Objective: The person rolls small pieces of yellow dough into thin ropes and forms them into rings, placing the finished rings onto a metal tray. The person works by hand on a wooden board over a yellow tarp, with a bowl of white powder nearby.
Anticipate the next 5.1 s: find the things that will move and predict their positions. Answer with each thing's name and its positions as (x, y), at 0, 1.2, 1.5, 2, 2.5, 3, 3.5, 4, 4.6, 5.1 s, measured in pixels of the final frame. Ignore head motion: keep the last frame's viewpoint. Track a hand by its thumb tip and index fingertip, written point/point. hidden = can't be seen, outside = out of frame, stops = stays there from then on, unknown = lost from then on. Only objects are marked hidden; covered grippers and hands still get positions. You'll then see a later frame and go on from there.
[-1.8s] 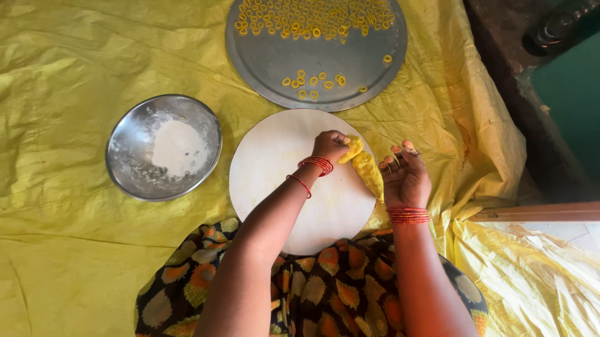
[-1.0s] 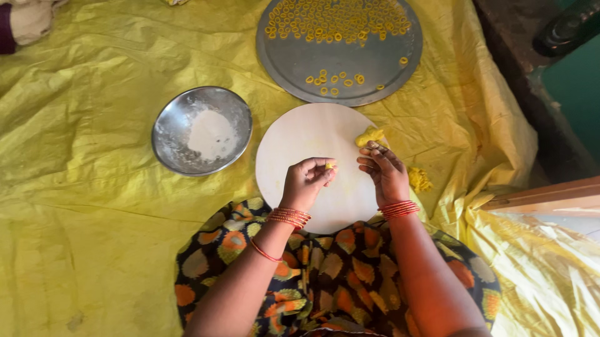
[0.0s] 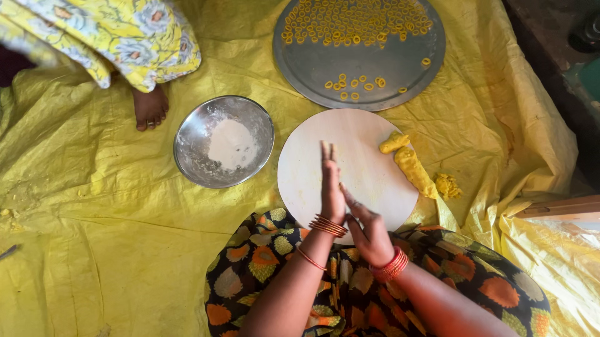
small piece of yellow dough: hidden (355, 194) (367, 193) (358, 188) (350, 194) (355, 191) (370, 177) (368, 185) (374, 190) (366, 186)
left hand: (327, 163)/(320, 142) (329, 182)/(335, 151) (343, 187)/(351, 163) (335, 184)/(340, 157) (318, 181)/(332, 160) (309, 171)/(316, 166) (353, 171)/(352, 165) (361, 184)/(361, 181) (363, 190)/(366, 183) (344, 170)/(351, 168)
right hand: (350, 218)/(346, 191) (373, 232)/(363, 181) (380, 213)/(373, 166) (369, 209)/(363, 165) (359, 218)/(357, 174) (357, 198)/(355, 178) (372, 187)/(379, 159) (368, 190)/(372, 170) (385, 196)/(381, 172) (441, 153)/(440, 145)

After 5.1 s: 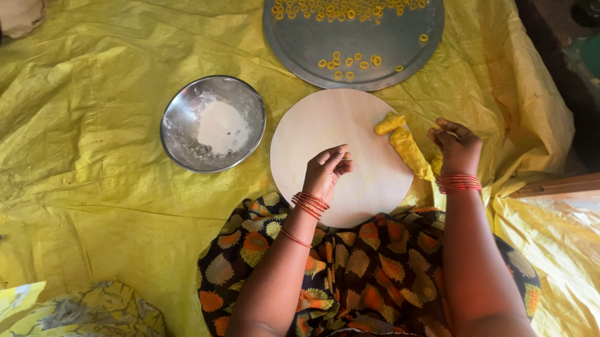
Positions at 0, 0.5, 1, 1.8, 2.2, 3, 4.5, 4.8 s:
small piece of yellow dough: (363, 168) (355, 164) (348, 161) (343, 171) (346, 172) (354, 175) (305, 184) (330, 178)
left hand: (340, 150)/(347, 148) (345, 152)/(348, 150) (345, 154)/(348, 152) (328, 147)/(323, 127) (339, 171)/(332, 140) (323, 174)/(335, 141) (254, 148)/(285, 118) (289, 158)/(324, 134)
right hand: (441, 132)/(440, 123) (403, 155)/(407, 143) (409, 143)/(416, 133) (346, 180)/(345, 166) (363, 182)/(358, 148) (364, 185)/(357, 142) (314, 245)/(317, 183) (333, 209)/(345, 152)

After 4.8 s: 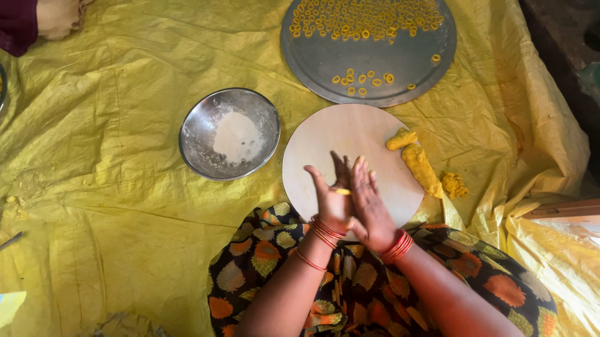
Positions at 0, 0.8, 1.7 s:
small piece of yellow dough: (342, 192) (328, 190) (339, 180)
left hand: (303, 171)/(337, 149) (297, 157)/(301, 139) (308, 158)/(317, 141)
right hand: (345, 222)/(358, 167) (335, 242)/(337, 188) (343, 210)/(342, 188)

